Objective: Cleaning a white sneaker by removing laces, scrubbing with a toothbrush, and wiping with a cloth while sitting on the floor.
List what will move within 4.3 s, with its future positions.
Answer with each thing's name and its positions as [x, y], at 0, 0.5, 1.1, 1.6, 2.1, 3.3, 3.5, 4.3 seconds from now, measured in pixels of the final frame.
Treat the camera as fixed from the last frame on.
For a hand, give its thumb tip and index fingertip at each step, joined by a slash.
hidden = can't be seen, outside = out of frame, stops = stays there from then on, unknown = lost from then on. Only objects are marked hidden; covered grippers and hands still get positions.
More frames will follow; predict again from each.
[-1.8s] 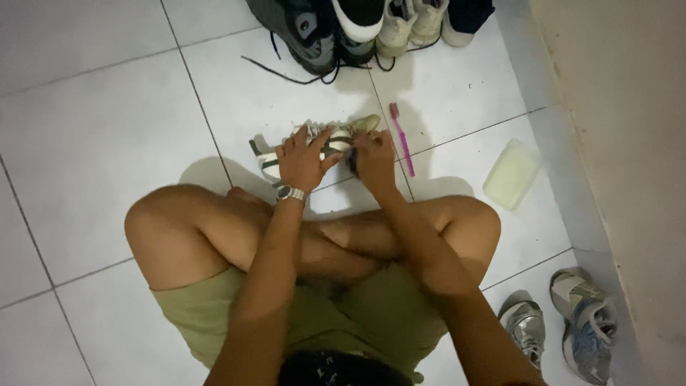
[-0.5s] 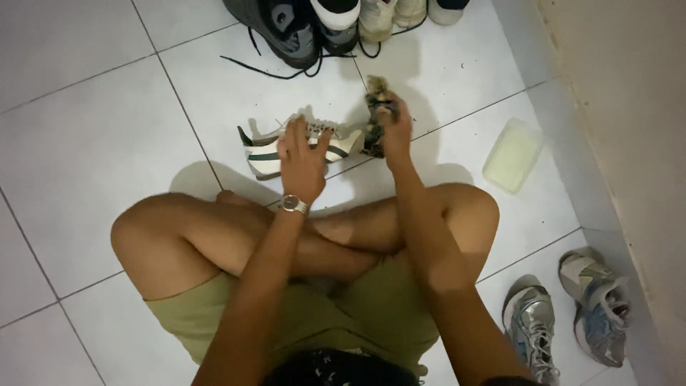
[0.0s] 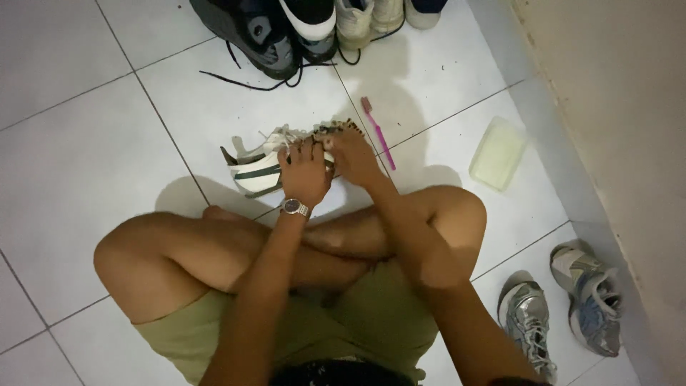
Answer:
white sneaker with green stripes: [292, 162] [289, 152] [287, 150] [286, 148] [284, 144] [292, 150] [295, 149] [287, 151]
left hand: [333, 161]/[317, 147] [325, 168]/[324, 149] [326, 166]/[322, 146] [325, 162]/[318, 142] [332, 151]/[314, 132] [330, 167]/[327, 140] [330, 167]/[326, 144] [329, 166]/[321, 148]
right hand: [331, 143]/[322, 140] [330, 144]/[328, 150] [339, 132]/[339, 135] [350, 124]/[346, 121] [331, 142]/[334, 136] [357, 132]/[356, 145] [349, 144]/[347, 142] [346, 139]/[346, 144]

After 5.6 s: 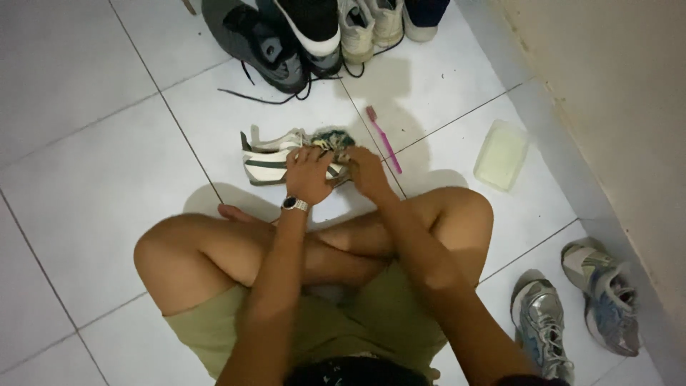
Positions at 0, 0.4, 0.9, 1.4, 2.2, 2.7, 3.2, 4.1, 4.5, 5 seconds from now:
white sneaker with green stripes: [299, 163] [311, 175] [315, 170] [326, 157] [338, 155] [342, 156] [340, 157] [305, 158] [319, 145] [307, 146]
dark patterned cloth: [334, 145] [358, 144] [358, 140] [365, 109] [311, 136] [338, 130] [341, 133] [334, 119] [294, 134] [360, 108]
left hand: [332, 175]/[328, 160] [337, 175]/[325, 155] [280, 157]/[270, 159] [326, 173]/[284, 148] [310, 179]/[294, 147] [320, 170]/[288, 148] [314, 168]/[290, 152] [265, 173]/[251, 168] [274, 182]/[271, 180] [270, 179]/[274, 181]
right hand: [347, 159]/[343, 152] [370, 149]/[368, 143] [358, 153]/[367, 139] [361, 133]/[363, 118] [324, 165]/[307, 149] [336, 158]/[333, 134] [343, 158]/[331, 136] [348, 154]/[342, 130] [305, 169]/[291, 149] [350, 146]/[344, 120]

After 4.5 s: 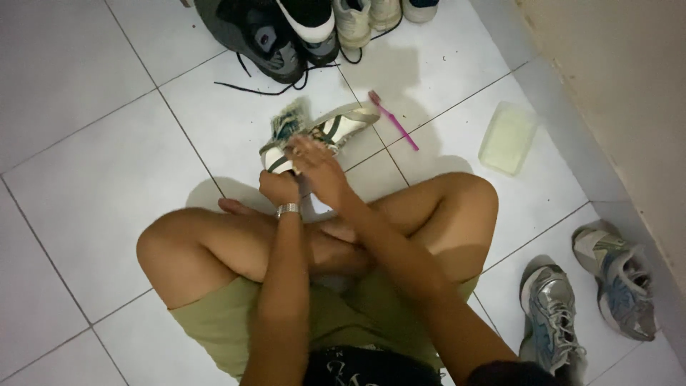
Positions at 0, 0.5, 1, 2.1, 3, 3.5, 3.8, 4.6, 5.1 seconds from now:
white sneaker with green stripes: [318, 136] [306, 137] [312, 134] [320, 127] [307, 124] [312, 118] [325, 155] [327, 160] [321, 163]
dark patterned cloth: [289, 125] [355, 95] [378, 84] [281, 165] [376, 135] [360, 115] [363, 104] [365, 121] [355, 114]
left hand: [275, 175]/[272, 174] [271, 173]/[276, 174] [271, 174]/[272, 175] [282, 176]/[287, 186] [286, 163]/[260, 159] [324, 159]/[317, 119] [324, 185]/[340, 149] [324, 189]/[336, 158] [325, 188]/[336, 160]
right hand: [303, 161]/[288, 142] [346, 134]/[338, 108] [369, 114]/[364, 95] [307, 167]/[290, 154] [386, 120]/[388, 114] [365, 121]/[369, 98] [355, 126]/[344, 102] [370, 129]/[370, 117] [358, 126]/[355, 118]

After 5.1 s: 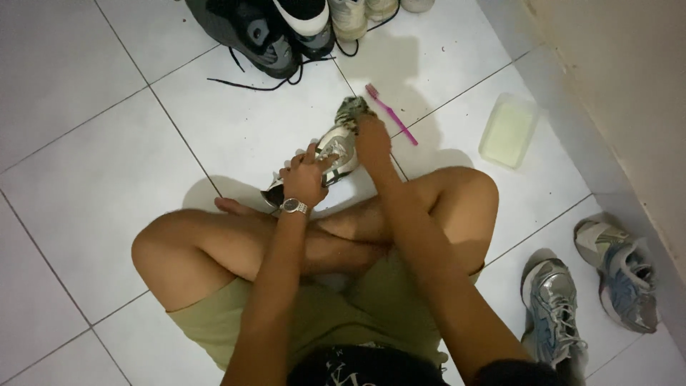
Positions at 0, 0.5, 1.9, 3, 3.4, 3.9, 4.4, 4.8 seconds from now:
dark patterned cloth: [353, 113] [357, 114] [362, 149] [392, 147] stops
left hand: [323, 187]/[334, 158] [320, 187]/[331, 159] [319, 188]/[334, 158] [281, 182]/[282, 189] [303, 198]/[303, 205] [302, 177]/[303, 155] [283, 164]/[283, 166] [271, 166]/[270, 170]
right hand: [356, 124]/[353, 116] [359, 126]/[355, 127] [343, 173]/[347, 185] [314, 193]/[314, 181] [327, 135]/[327, 146] [329, 177]/[339, 170] [339, 187]/[344, 184] [354, 193]/[363, 188]

